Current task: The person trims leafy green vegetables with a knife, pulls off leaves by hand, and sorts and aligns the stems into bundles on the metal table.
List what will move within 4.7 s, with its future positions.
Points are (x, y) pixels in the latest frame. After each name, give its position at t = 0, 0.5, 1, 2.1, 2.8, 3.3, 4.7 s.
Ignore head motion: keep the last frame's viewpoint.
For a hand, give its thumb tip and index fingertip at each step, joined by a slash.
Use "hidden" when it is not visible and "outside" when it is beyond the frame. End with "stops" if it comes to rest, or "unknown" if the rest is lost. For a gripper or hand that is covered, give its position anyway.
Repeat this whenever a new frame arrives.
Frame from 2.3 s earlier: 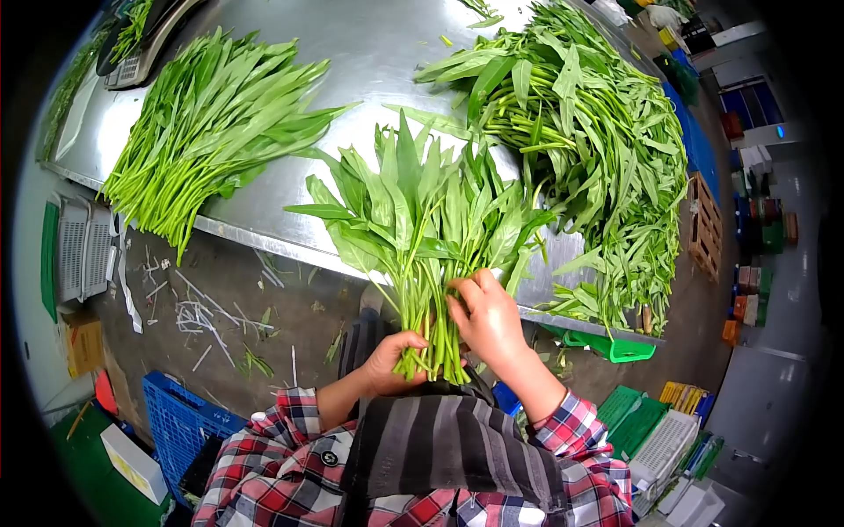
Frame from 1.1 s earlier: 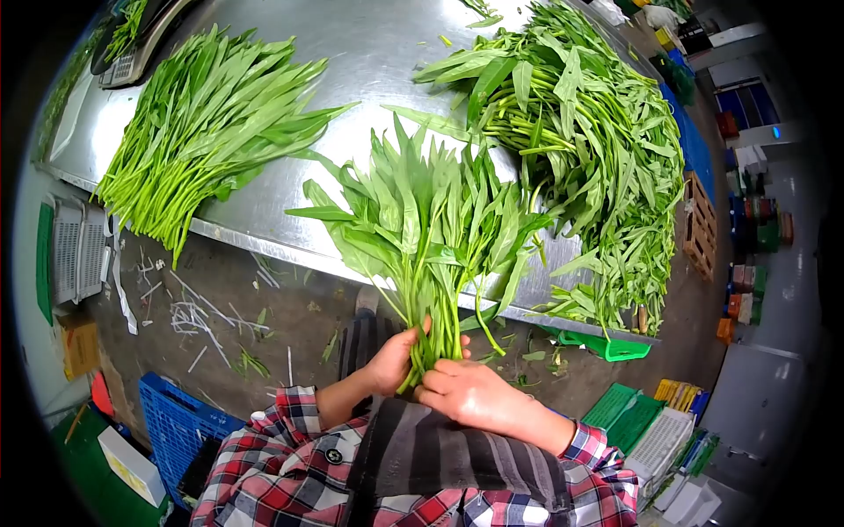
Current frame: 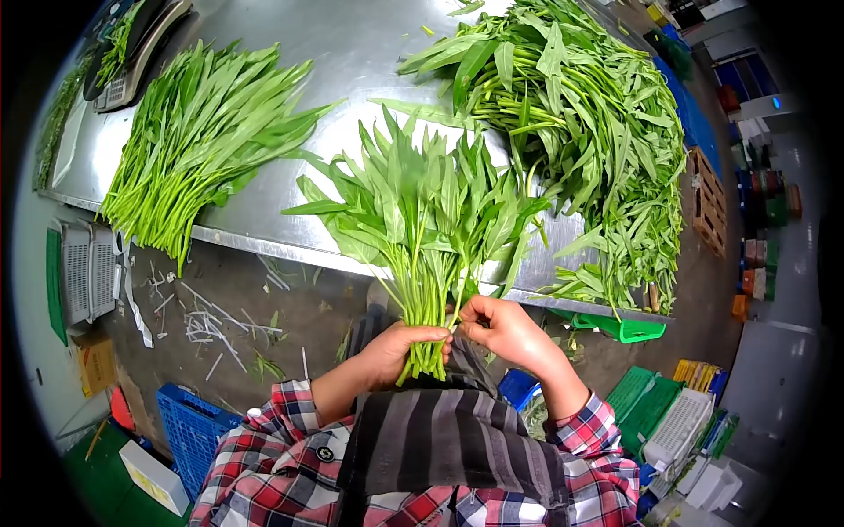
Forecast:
trimmed bunch of water spinach: (422, 240) (424, 239) (428, 233) (428, 136) (442, 226) (425, 194) (415, 220)
left hand: (442, 331)/(451, 325) (443, 333)/(449, 331) (438, 326)/(452, 312) (362, 259)/(364, 227) (405, 330)/(383, 298) (430, 326)/(431, 315) (430, 333)/(437, 328)
right hand: (466, 323)/(469, 318) (454, 315)/(464, 314) (595, 319)/(606, 299) (412, 368)/(412, 357) (407, 290)/(392, 290) (421, 286)/(413, 290) (495, 310)/(499, 295)

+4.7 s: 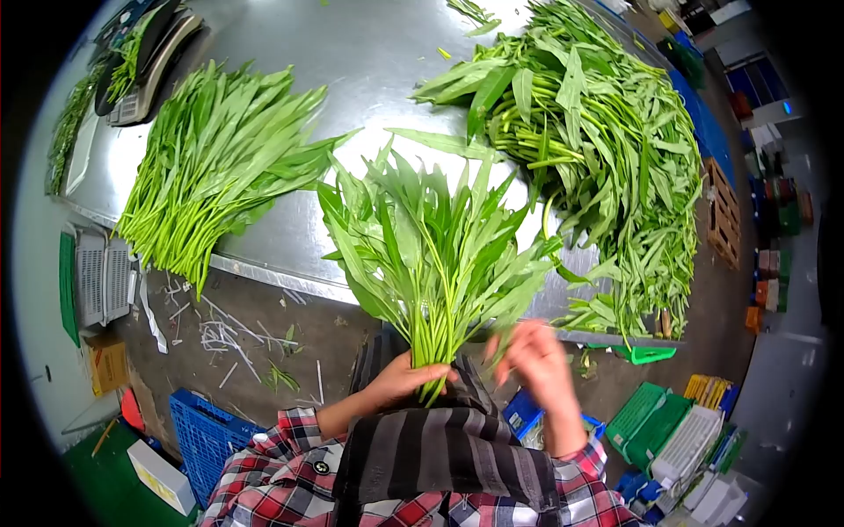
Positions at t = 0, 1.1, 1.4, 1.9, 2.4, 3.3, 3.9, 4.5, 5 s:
trimmed bunch of water spinach: (433, 263) (431, 260) (429, 259) (431, 261) (433, 249) outside (276, 12) stops
small bunch of water spinach: hidden hidden hidden hidden hidden hidden (495, 69) (518, 78) (467, 52)
left hand: (444, 369)/(451, 362) (454, 381)/(453, 374) (455, 377)/(458, 367) (453, 384)/(447, 369) (450, 385)/(449, 356) (265, 5)/(263, 8) (329, 11)/outside (546, 59)/(510, 41) (465, 33)/(471, 39)
right hand: (507, 352)/(512, 337) (427, 324)/(439, 321) (440, 321)/(451, 316) (445, 345)/(445, 327) (468, 334)/(445, 330) (390, 227)/(391, 221) (449, 237)/(448, 233) (611, 263)/(599, 250) (618, 238)/(600, 229)

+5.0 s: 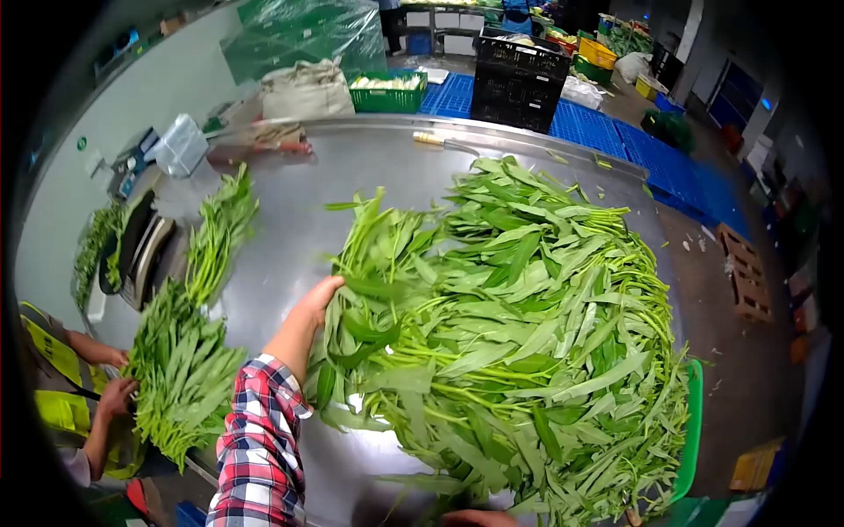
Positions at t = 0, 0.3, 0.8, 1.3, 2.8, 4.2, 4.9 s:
small bunch of water spinach: (353, 303) (324, 309) (304, 324) (272, 344) (343, 502) outside outside
left hand: (348, 281)/(360, 282) (325, 274)/(331, 266) (309, 295)/(310, 288) (272, 332)/(272, 323) outside outside outside
right hand: outside/(449, 517) (410, 428)/(407, 407) (486, 287)/(468, 284) (351, 298)/(327, 285) (436, 386)/(438, 341) (428, 384)/(437, 337) (430, 380)/(440, 336)

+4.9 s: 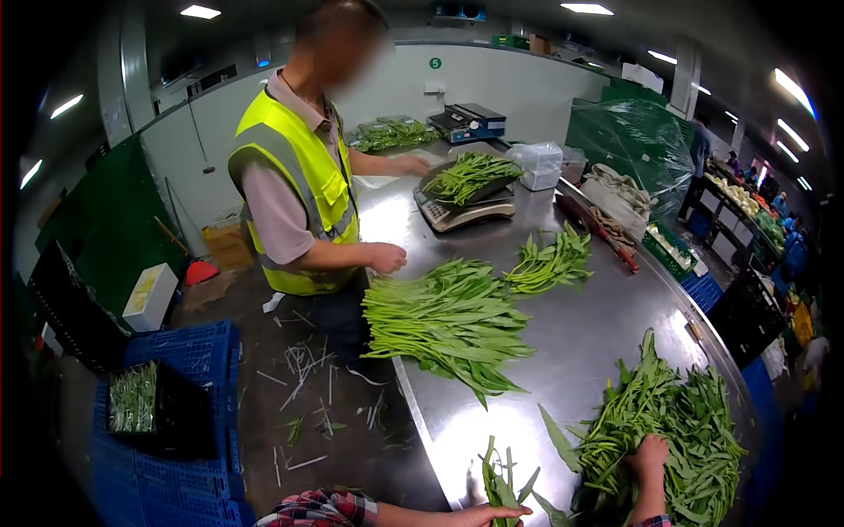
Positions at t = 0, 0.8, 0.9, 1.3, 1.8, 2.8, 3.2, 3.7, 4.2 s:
small bunch of water spinach: (502, 493) (502, 495) (501, 495) (503, 495) (519, 523) (548, 498) (538, 491) stops
handful of loose water spinach: (620, 448) (621, 449) (621, 449) (620, 448) (659, 437) (630, 449) (625, 449) (625, 446) (632, 446)
left hand: (518, 515)/(525, 521) (518, 516)/(522, 525) (519, 515)/(523, 523) (519, 521)/outside (530, 517)/(541, 519) outside (550, 520)/(556, 526) (549, 519)/(554, 525) (543, 521)/outside
right hand: (621, 462)/(648, 442) (622, 461)/(649, 440) (622, 461)/(650, 440) (623, 461)/(648, 443) (670, 447)/(681, 428) (634, 465)/(653, 427) (639, 458)/(650, 441) (637, 451)/(649, 431) (639, 451)/(647, 431)

